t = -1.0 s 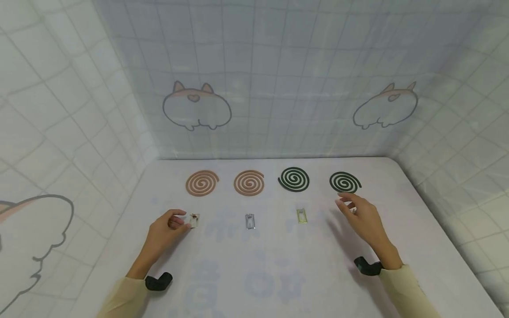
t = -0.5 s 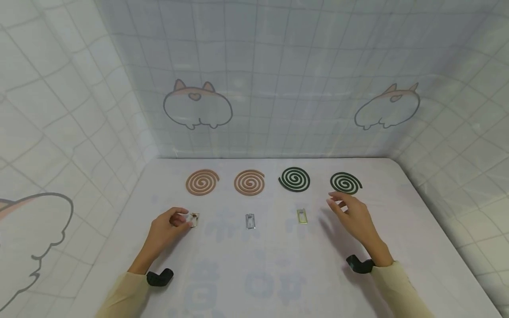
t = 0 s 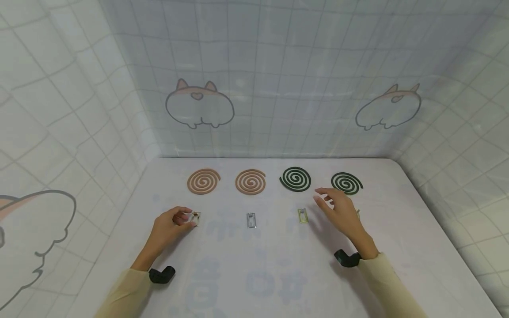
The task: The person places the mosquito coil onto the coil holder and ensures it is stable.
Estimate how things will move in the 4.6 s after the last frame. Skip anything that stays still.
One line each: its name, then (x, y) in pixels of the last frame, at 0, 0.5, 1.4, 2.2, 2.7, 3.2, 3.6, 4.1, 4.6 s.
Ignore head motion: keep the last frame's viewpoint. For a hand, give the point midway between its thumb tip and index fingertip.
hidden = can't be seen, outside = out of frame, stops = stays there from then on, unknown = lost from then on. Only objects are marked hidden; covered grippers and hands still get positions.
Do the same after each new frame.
right hand: (310, 196) (295, 194) (277, 192) (255, 189) (242, 188) (225, 189) (215, 190) (206, 192) (201, 194)

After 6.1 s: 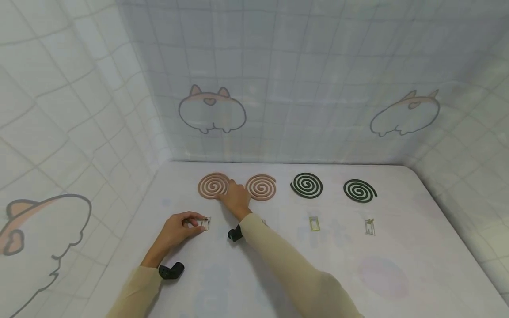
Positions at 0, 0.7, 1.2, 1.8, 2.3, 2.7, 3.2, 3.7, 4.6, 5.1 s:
brown spiral mosquito coil: (214, 185) (212, 187) (212, 186) (210, 186) (208, 187) (208, 196) (207, 197) (204, 200) (203, 208) (202, 211)
right hand: (214, 192) (215, 190) (213, 188) (212, 184) (206, 186) (201, 194) (201, 194) (199, 197) (197, 206) (195, 211)

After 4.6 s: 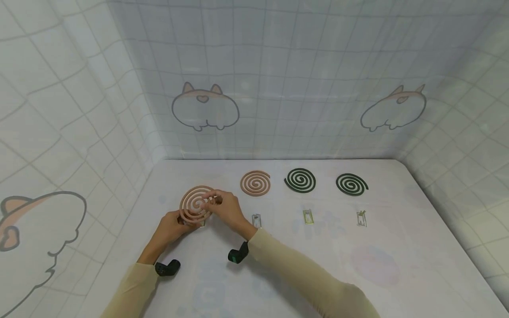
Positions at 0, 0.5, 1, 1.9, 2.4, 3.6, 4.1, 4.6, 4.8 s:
right hand: (192, 203) (190, 207) (187, 207) (187, 212) stops

